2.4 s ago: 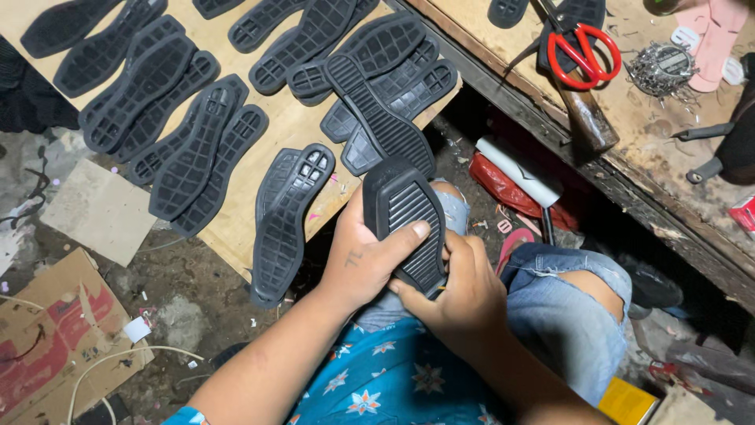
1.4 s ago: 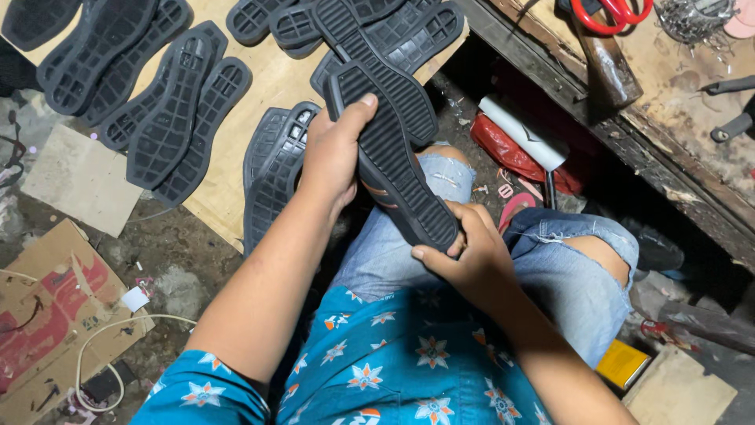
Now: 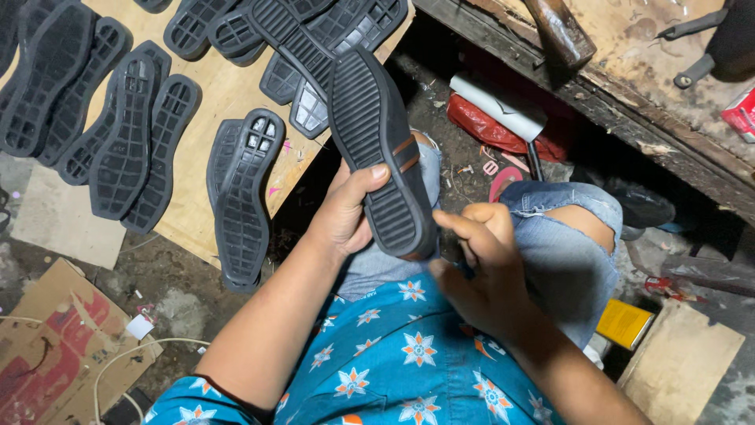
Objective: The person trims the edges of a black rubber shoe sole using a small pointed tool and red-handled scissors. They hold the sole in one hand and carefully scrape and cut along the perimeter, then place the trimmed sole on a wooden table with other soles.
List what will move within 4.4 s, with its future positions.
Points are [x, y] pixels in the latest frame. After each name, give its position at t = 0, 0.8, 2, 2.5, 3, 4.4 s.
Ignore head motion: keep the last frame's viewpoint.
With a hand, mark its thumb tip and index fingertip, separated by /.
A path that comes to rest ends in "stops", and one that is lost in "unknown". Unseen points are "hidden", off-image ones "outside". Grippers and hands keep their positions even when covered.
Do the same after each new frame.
black shoe with ribbed sole: [377, 153] [374, 164] [383, 151] [386, 152] [367, 169] [408, 163]
thin yellow pointed tool: hidden [418, 208] [449, 203] [453, 227] [456, 242] [451, 222]
left hand: [383, 172]/[392, 137] [393, 212]/[377, 145] [392, 168]/[388, 133] [395, 168]/[387, 133] [366, 196]/[384, 173] [412, 178]/[425, 145]
right hand: [437, 260]/[442, 215] [433, 238]/[427, 214] [437, 207]/[438, 205] [445, 230]/[443, 227] [458, 245]/[449, 241] [437, 229]/[443, 225]

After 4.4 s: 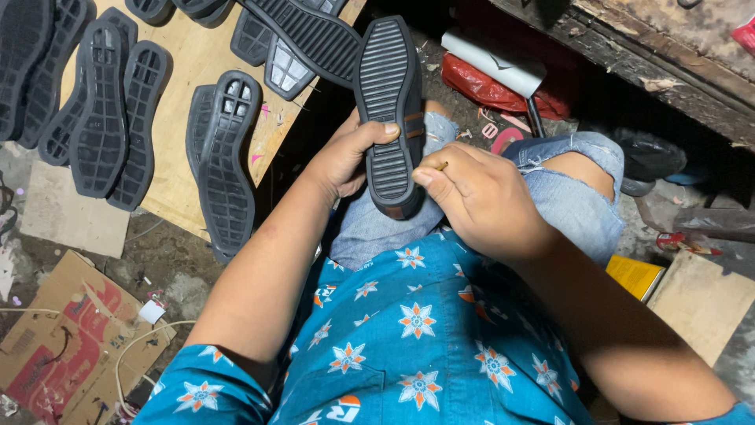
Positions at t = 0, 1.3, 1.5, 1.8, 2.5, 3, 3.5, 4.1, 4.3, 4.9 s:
black shoe with ribbed sole: [390, 116] [400, 114] [404, 112] [416, 109] [429, 110] [421, 109] [401, 107] [409, 106] [410, 105] [422, 109]
thin yellow pointed tool: [434, 169] [440, 202] [444, 205] [451, 210] [454, 170] [447, 182] [435, 182] [444, 178] [468, 178] [442, 164]
left hand: [393, 129]/[408, 96] [409, 125]/[412, 90] [417, 124]/[413, 92] [434, 124]/[414, 90] [452, 135]/[408, 87] [444, 133]/[406, 84] [415, 112]/[394, 91] [425, 120]/[392, 84] [429, 128]/[388, 82] [449, 147]/[401, 93]
right hand: [419, 176]/[426, 174] [434, 207]/[433, 200] [438, 210]/[436, 202] [441, 215]/[445, 206] [444, 171]/[447, 164] [439, 190]/[441, 178] [430, 192]/[432, 177] [446, 182]/[440, 175] [467, 181]/[459, 174] [442, 165]/[441, 159]

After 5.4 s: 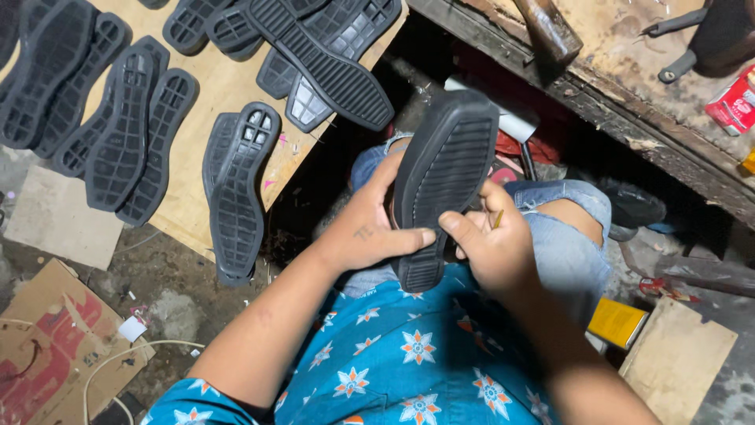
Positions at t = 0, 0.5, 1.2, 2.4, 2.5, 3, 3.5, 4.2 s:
black shoe with ribbed sole: [439, 183] [415, 217] [414, 217] [422, 220] [419, 219] [417, 219] [404, 215] [369, 209]
thin yellow pointed tool: [497, 217] hidden hidden [514, 211] [513, 210] [508, 213] [475, 207] [417, 219]
left hand: [426, 242]/[430, 149] [436, 236]/[437, 158] [441, 216]/[436, 159] [454, 222]/[450, 184] [452, 222]/[446, 185] [446, 220]/[438, 180] [428, 213]/[419, 175] [377, 187]/[374, 161]
right hand: [450, 218]/[456, 183] [423, 257]/[441, 203] [429, 258]/[442, 207] [506, 213]/[505, 197] [503, 214]/[504, 197] [494, 214]/[497, 197] [462, 231]/[468, 213] [411, 255]/[414, 232]

